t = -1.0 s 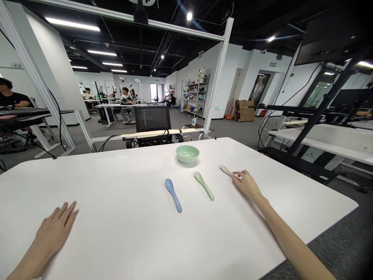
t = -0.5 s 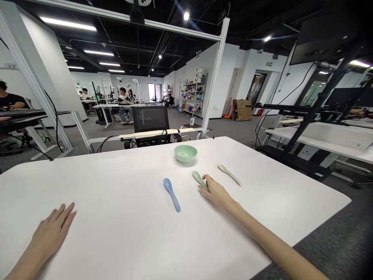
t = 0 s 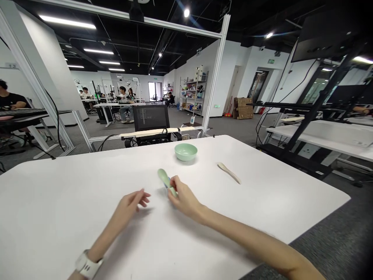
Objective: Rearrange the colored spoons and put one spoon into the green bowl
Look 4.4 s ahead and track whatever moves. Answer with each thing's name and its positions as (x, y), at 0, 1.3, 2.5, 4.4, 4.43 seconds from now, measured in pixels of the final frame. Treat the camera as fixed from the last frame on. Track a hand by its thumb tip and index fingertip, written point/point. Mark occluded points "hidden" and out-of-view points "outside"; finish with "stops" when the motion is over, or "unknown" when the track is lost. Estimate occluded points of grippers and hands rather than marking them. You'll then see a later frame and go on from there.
green spoon: (168, 184) (171, 190) stops
left hand: (143, 188)/(146, 198) (173, 190)/(168, 188) (174, 192)/(168, 190) unknown
right hand: (170, 190)/(173, 188) (203, 183)/(201, 180) (202, 184)/(200, 179) (205, 174)/(201, 172) (205, 175)/(200, 172)

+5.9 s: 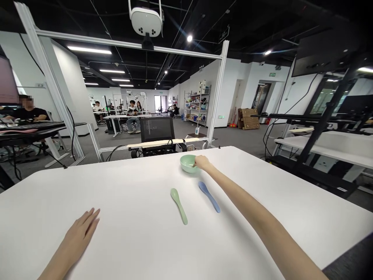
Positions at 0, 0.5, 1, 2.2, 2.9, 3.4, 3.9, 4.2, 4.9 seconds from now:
green spoon: (179, 205) (179, 205) (179, 205) (179, 205) (179, 205) (180, 202) (227, 179) (234, 184) (237, 185)
beige spoon: (192, 165) (195, 165) (195, 165) (194, 164) (169, 190) (165, 211) (176, 204) stops
left hand: (96, 221)/(98, 211) (97, 221)/(99, 211) (96, 221)/(98, 211) (107, 213)/(111, 204) (169, 189)/(173, 205) (172, 200)/(165, 216) (179, 203)/(173, 201) (178, 205)/(173, 203) (180, 206)/(174, 204)
right hand: (195, 166)/(195, 164) (208, 168)/(204, 165) (214, 190)/(209, 186) (197, 163)/(196, 163) (172, 195)/(169, 189) (179, 206)/(176, 200) (226, 182)/(223, 178) (235, 187)/(231, 182) (240, 188)/(236, 180)

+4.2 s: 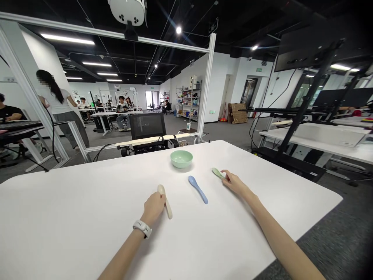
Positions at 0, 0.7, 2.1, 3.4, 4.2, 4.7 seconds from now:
left hand: (169, 201)/(164, 199) (171, 202)/(165, 200) (171, 202)/(166, 201) (161, 194)/(159, 204) (63, 227)/(65, 216) (67, 227)/(70, 218)
right hand: (223, 180)/(220, 175) (227, 180)/(224, 173) (226, 181)/(222, 174) (224, 177)/(224, 172) (202, 181)/(199, 176) (202, 181)/(198, 178)

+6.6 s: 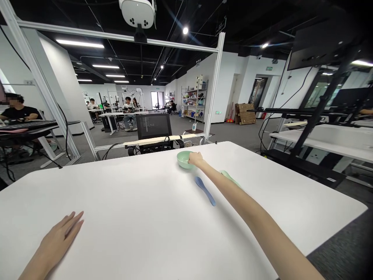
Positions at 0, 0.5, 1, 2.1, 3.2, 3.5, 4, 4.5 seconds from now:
beige spoon: (188, 161) (191, 163) (191, 163) (189, 161) (175, 197) (175, 197) (175, 196) (176, 201)
right hand: (189, 160)/(188, 159) (207, 170)/(203, 167) (210, 184)/(205, 181) (190, 159)/(190, 161) (178, 199)/(175, 198) (177, 201)/(174, 199) (175, 200)/(174, 198) (200, 187)/(204, 188)

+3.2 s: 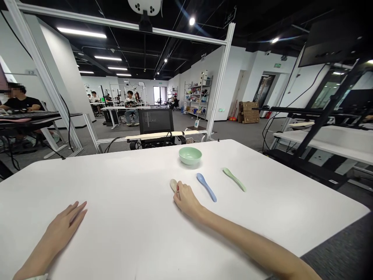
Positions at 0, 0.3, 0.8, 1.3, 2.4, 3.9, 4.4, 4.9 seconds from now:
blue spoon: (206, 187) (206, 187) (206, 187) (205, 185) (221, 180) (235, 177) stops
green spoon: (234, 179) (234, 179) (234, 179) (234, 179) (206, 182) (206, 187) stops
right hand: (179, 194)/(176, 193) (178, 195)/(176, 193) (177, 194)/(175, 193) (201, 183)/(205, 184) (207, 184)/(208, 187) (233, 177)/(236, 180) stops

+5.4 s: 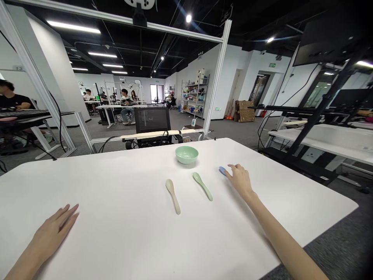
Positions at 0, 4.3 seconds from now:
right hand: (226, 170)/(228, 166) (173, 198)/(171, 193)

